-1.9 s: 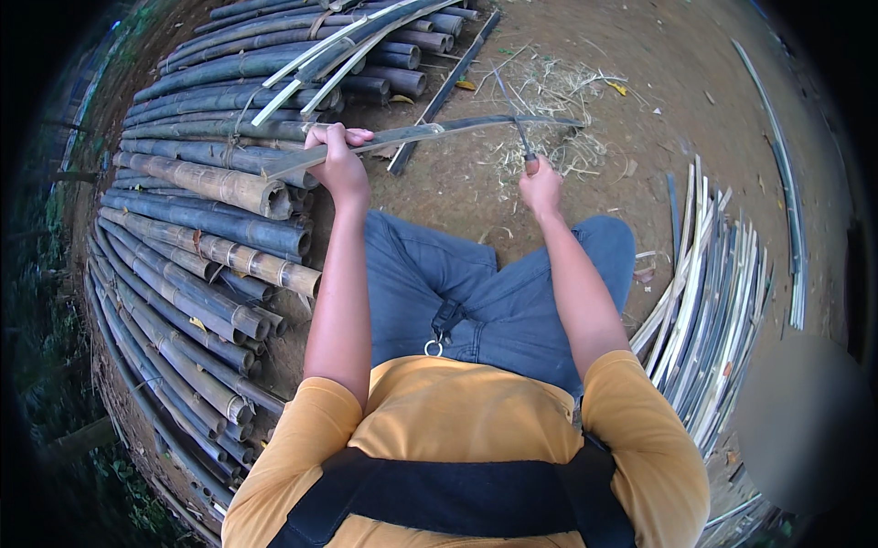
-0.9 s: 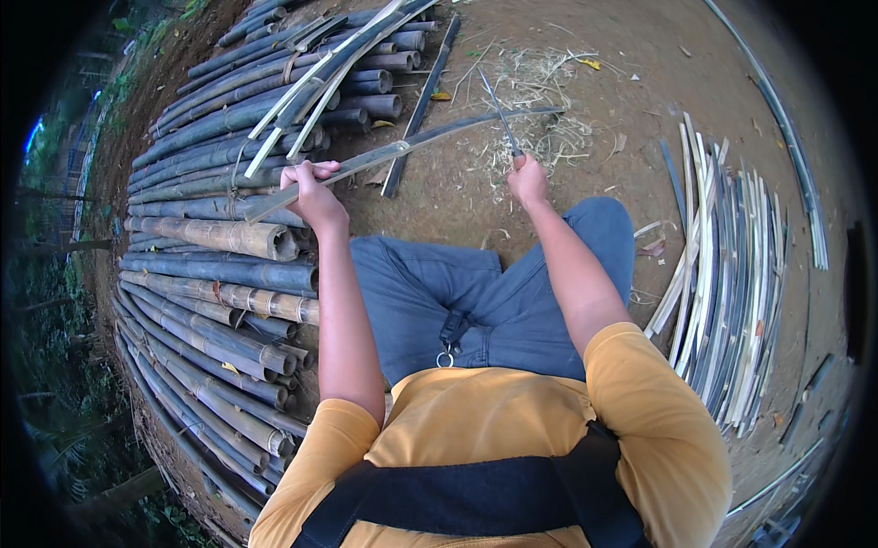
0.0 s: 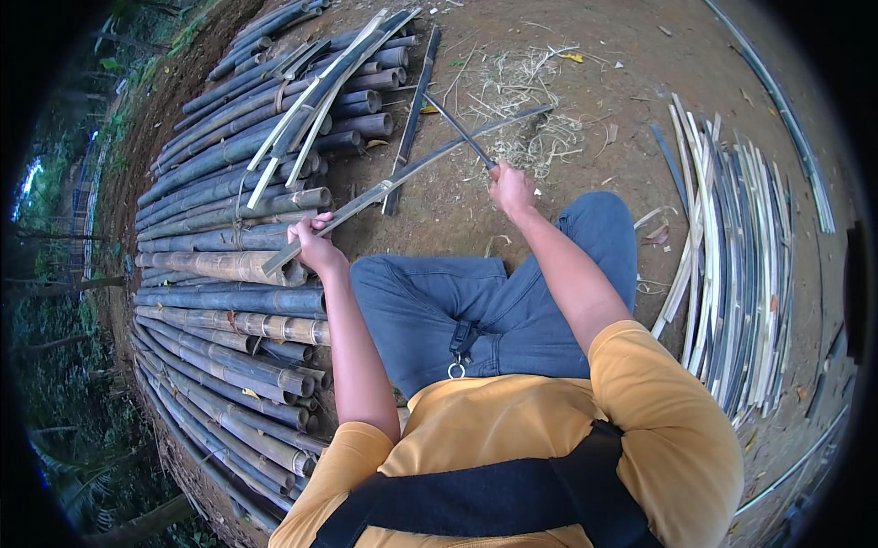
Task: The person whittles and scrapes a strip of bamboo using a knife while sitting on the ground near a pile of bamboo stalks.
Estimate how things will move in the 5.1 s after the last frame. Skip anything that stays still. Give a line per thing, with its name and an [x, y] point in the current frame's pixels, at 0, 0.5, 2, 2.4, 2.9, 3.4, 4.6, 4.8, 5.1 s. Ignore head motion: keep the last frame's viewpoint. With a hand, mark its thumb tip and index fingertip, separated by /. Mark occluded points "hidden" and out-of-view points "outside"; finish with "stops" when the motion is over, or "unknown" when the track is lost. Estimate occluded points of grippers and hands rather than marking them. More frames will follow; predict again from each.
long dark bamboo strip: [388, 185] [390, 177] [393, 172] [393, 169] [390, 170] [395, 182] [387, 172] [386, 169] [393, 164]
long knife with wooden handle: [464, 134] [490, 128] [505, 123] [509, 122] [497, 121] [514, 117] [529, 132] [516, 127] [513, 112]
left hand: [306, 217]/[308, 227] [304, 208]/[307, 220] [302, 204]/[304, 218] [301, 199]/[302, 215] [298, 201]/[300, 216] [306, 212]/[310, 225] [299, 202]/[300, 217] [295, 197]/[300, 212] [298, 187]/[308, 203]
right hand: [498, 175]/[502, 170] [509, 167]/[515, 165] [514, 163]/[519, 160] [513, 165]/[520, 163] [508, 166]/[513, 165] [520, 153]/[524, 158] [524, 171]/[529, 176] [516, 166]/[521, 169] [507, 160]/[513, 165]

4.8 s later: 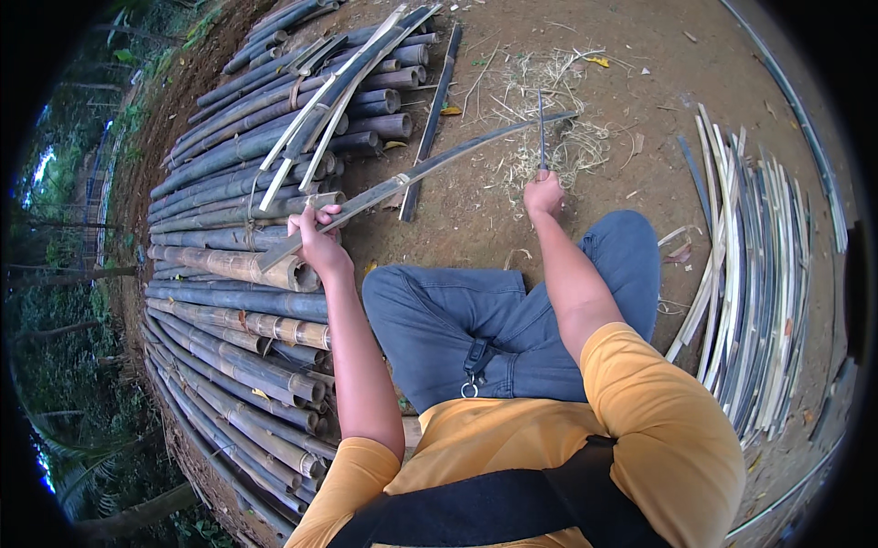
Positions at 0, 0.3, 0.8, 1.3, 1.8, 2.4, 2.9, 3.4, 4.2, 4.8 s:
long dark bamboo strip: [405, 179] [411, 176] [409, 187] [415, 202] [418, 204] [417, 198] [418, 193] [413, 190] [414, 183] [412, 180]
long knife with wooden handle: [540, 134] [539, 120] [471, 170] [482, 182] [501, 184] [464, 178] [497, 157] [490, 153] [517, 135] [501, 133]
left hand: [308, 207]/[313, 223] [310, 198]/[321, 215] [320, 200]/[334, 217] [328, 213]/[338, 213] [325, 221]/[347, 213] [331, 208]/[352, 219] [328, 206]/[349, 221] [322, 207]/[340, 222] [318, 205]/[333, 219] [314, 204]/[328, 220]
right hand: [539, 176]/[544, 179] [530, 170]/[536, 175] [509, 235]/[520, 234] [521, 249]/[534, 250] [533, 246]/[544, 249] [518, 237]/[526, 228] [527, 210]/[533, 203] [537, 189]/[540, 190] [542, 174]/[544, 175] [544, 170]/[547, 174]

